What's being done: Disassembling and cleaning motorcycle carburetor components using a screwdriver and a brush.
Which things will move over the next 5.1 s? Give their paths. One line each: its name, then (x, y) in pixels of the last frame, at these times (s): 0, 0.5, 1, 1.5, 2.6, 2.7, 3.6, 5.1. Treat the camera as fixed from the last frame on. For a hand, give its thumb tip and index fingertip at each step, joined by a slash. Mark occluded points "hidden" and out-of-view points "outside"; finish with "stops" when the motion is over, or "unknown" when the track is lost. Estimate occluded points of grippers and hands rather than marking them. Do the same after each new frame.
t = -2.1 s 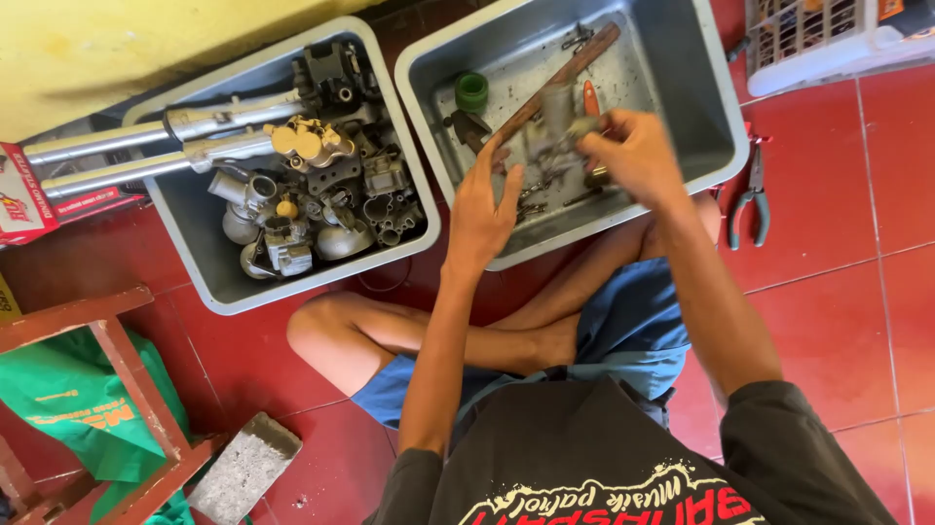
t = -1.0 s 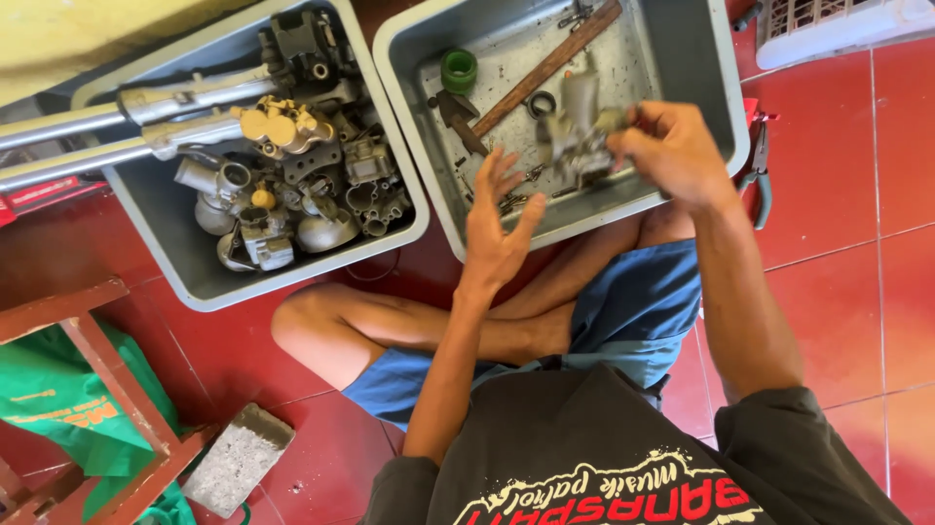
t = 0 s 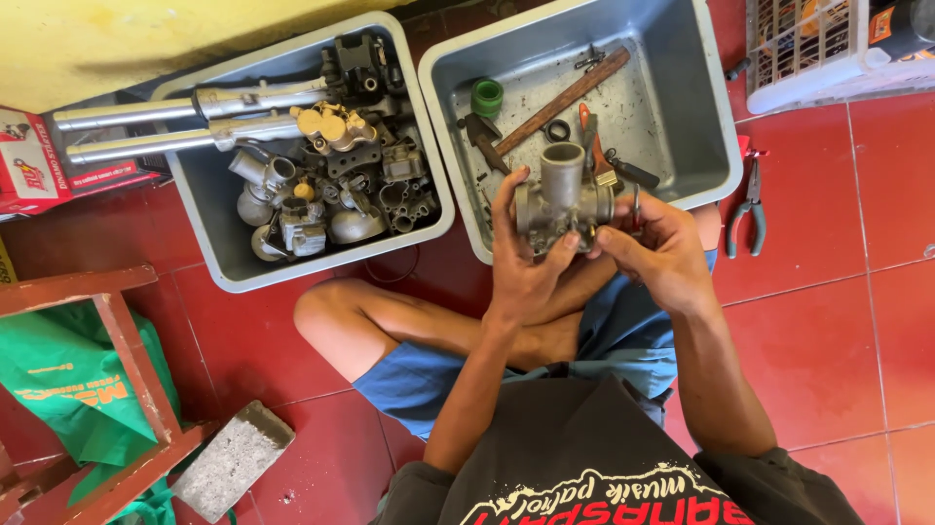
grey metal carburetor body: (561, 201) (569, 209) (576, 201) (568, 199) (549, 189) (523, 185) (472, 179) (480, 164)
left hand: (584, 240)/(531, 170) (568, 251)/(532, 171) (572, 242)/(533, 171) (543, 218)/(531, 175) (503, 191)/(542, 183) (494, 196)/(521, 179) (438, 184)/(478, 170) (466, 178)/(489, 168)
right hand: (599, 234)/(604, 219) (608, 243)/(613, 232) (624, 230)/(626, 225) (620, 226)/(618, 214) (602, 197)/(606, 180) (616, 163)/(603, 147) (559, 184)/(558, 182) (511, 195)/(512, 190)

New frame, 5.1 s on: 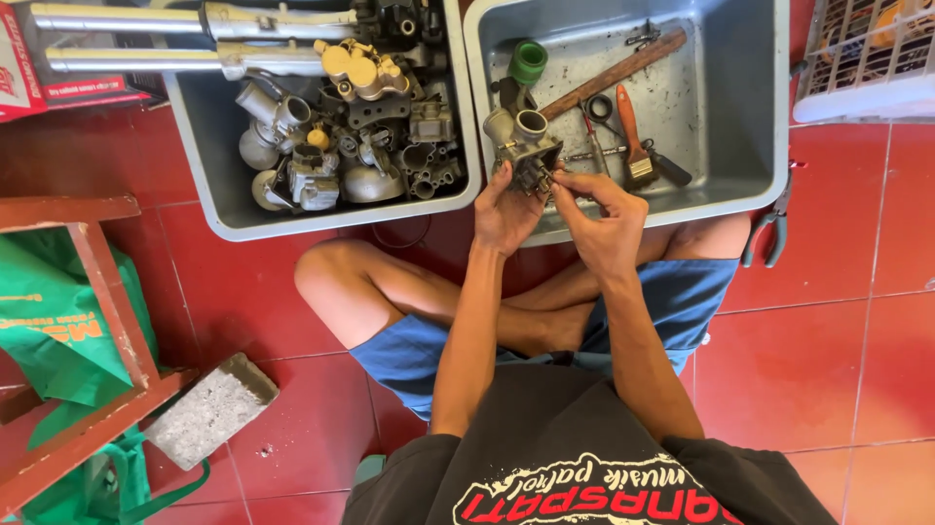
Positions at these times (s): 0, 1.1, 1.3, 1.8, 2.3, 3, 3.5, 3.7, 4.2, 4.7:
grey metal carburetor body: (523, 146) (522, 148) (519, 149) (525, 151) (519, 151) (533, 158) (503, 102) (501, 103) (510, 96) (513, 97)
red-shaft screwdriver with translucent handle: (598, 152) (598, 152) (598, 152) (598, 152) (598, 152) (596, 141) (594, 154) (582, 167) (579, 165) (575, 171)
left hand: (505, 159)/(531, 152) (530, 177)/(520, 136) (531, 176)/(515, 135) (534, 176)/(521, 134) (516, 168)/(520, 135) (505, 155)/(538, 151) (524, 123)/(476, 102) (522, 125)/(478, 99) (529, 121)/(487, 88) (532, 121)/(495, 98)
right hand: (553, 185)/(557, 181) (551, 171)/(557, 154) (553, 170)/(559, 166) (573, 175)/(567, 181) (568, 160)/(557, 166) (580, 169)/(601, 149) (591, 165)/(593, 132) (589, 178)/(582, 160) (589, 175)/(585, 153) (584, 171)/(578, 155)

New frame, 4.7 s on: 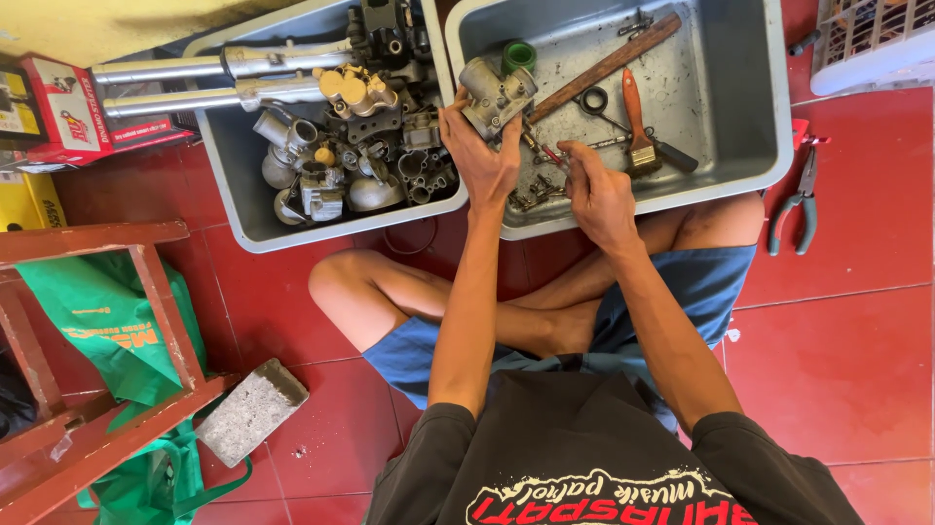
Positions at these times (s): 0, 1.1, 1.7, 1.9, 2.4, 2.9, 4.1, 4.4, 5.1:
grey metal carburetor body: (497, 96) (534, 206) (516, 223) (516, 224) (513, 226) (494, 231) (472, 222) (477, 219) (477, 211)
red-shaft screwdriver with translucent handle: (561, 160) (703, 300) (708, 320) (705, 320) (684, 338) (673, 303) (604, 291) (592, 285) (579, 269)
left hand: (517, 117)/(480, 99) (551, 228)/(574, 207) (542, 252)/(553, 222) (541, 256)/(548, 216) (540, 237)/(546, 236) (477, 253)/(478, 230) (468, 225)/(446, 200) (466, 228)/(465, 200) (470, 218)/(448, 184)
right hand: (570, 159)/(562, 144) (687, 316)/(680, 281) (685, 343)/(672, 312) (678, 342)/(673, 318) (642, 353)/(640, 328) (635, 322)/(704, 320) (593, 294)/(585, 280) (595, 292)/(595, 281) (584, 293)/(577, 279)

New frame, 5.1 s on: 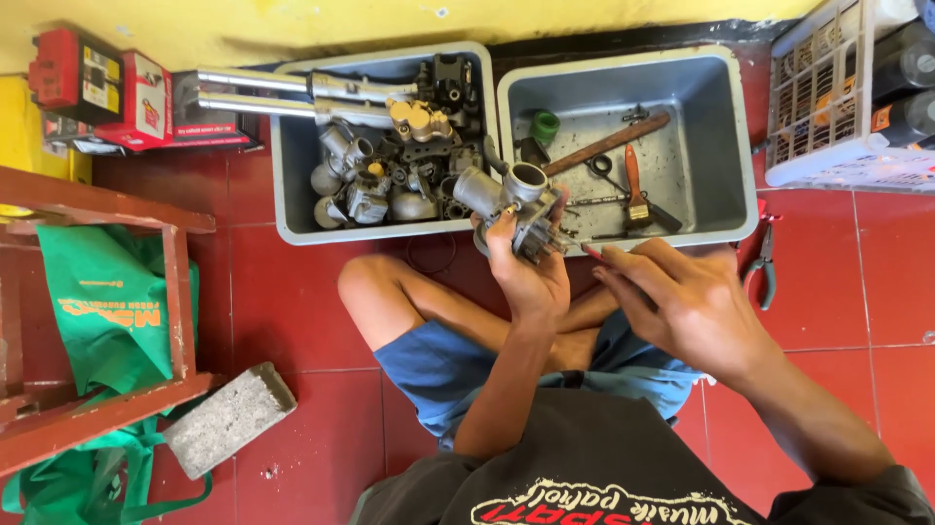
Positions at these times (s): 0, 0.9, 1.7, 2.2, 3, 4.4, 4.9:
grey metal carburetor body: (511, 209) (506, 209) (517, 204) (528, 195) (521, 192) (504, 192) (487, 179)
red-shaft screwdriver with translucent handle: (599, 257) (590, 254) (600, 259) (614, 255) (628, 254) (603, 190) (611, 190)
left hand: (507, 210)/(489, 184) (511, 211)/(482, 185) (525, 214)/(488, 197) (547, 200)/(509, 198) (483, 184)/(528, 179) (463, 211)/(496, 172) (463, 193)/(530, 177)
right hand: (606, 269)/(601, 257) (598, 267)/(595, 257) (590, 254)/(602, 290) (598, 255)/(590, 266) (616, 248)/(608, 252) (611, 199)/(610, 190) (580, 239)/(582, 228)

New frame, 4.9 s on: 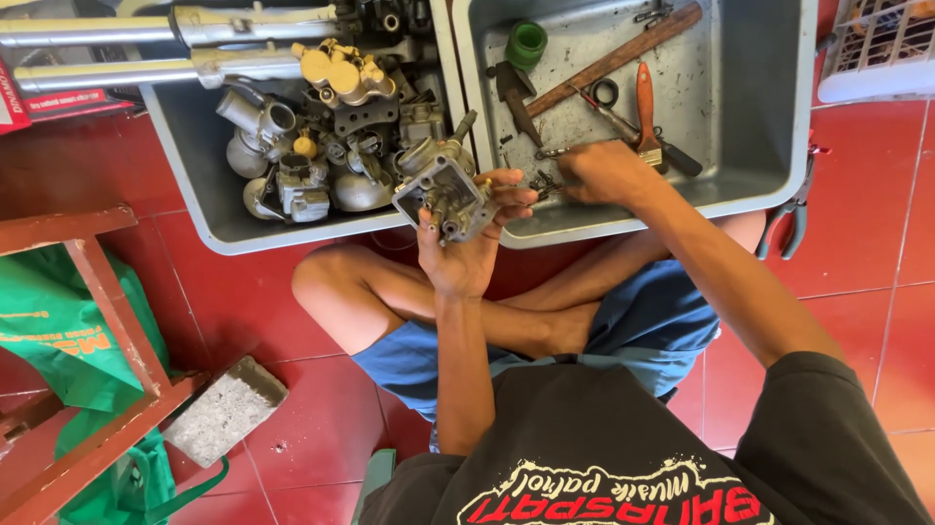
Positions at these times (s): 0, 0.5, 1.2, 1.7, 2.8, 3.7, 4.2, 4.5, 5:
grey metal carburetor body: (443, 190) (443, 189) (462, 219) (490, 219) (559, 185) (496, 171) (449, 175) (487, 211) (544, 222)
small brass carburetor jet: hidden hidden hidden (602, 160) (702, 218) hidden hidden hidden hidden
left hand: (413, 216)/(500, 175) (428, 208)/(485, 169) (461, 260)/(459, 177) (474, 263)/(533, 202) (631, 244)/(453, 152) (482, 179)/(504, 152) (432, 201)/(498, 168) (479, 228)/(482, 188) (531, 254)/(509, 209)
right hand: (572, 190)/(574, 175) (571, 189)/(577, 183) (565, 186)/(568, 179) (620, 176)/(633, 160) (679, 242)/(730, 250) (571, 206)/(575, 202) (534, 295)/(538, 272) outside/(670, 511) outside

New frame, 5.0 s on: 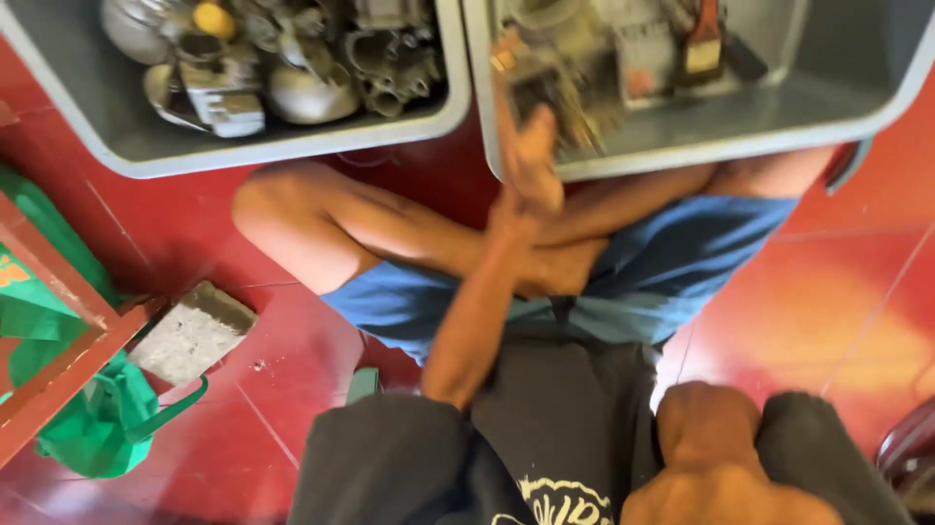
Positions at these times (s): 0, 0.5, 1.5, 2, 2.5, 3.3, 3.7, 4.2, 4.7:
grey metal carburetor body: (560, 70) (509, 62) (462, 34) (458, 27) (454, 31) (447, 28) (449, 32) (424, 29) (418, 19)
left hand: (540, 119)/(511, 50) (495, 99)/(524, 22) (468, 74)/(432, 1) (469, 72)/outside (455, 72)/outside (469, 71)/outside (455, 74)/outside (435, 56)/outside (449, 41)/(372, 17)
right hand: outside/(707, 509) (670, 421)/(623, 375) outside outside (890, 63)/outside outside/(730, 15) outside/(730, 15) outside/(741, 10) outside/(738, 8)

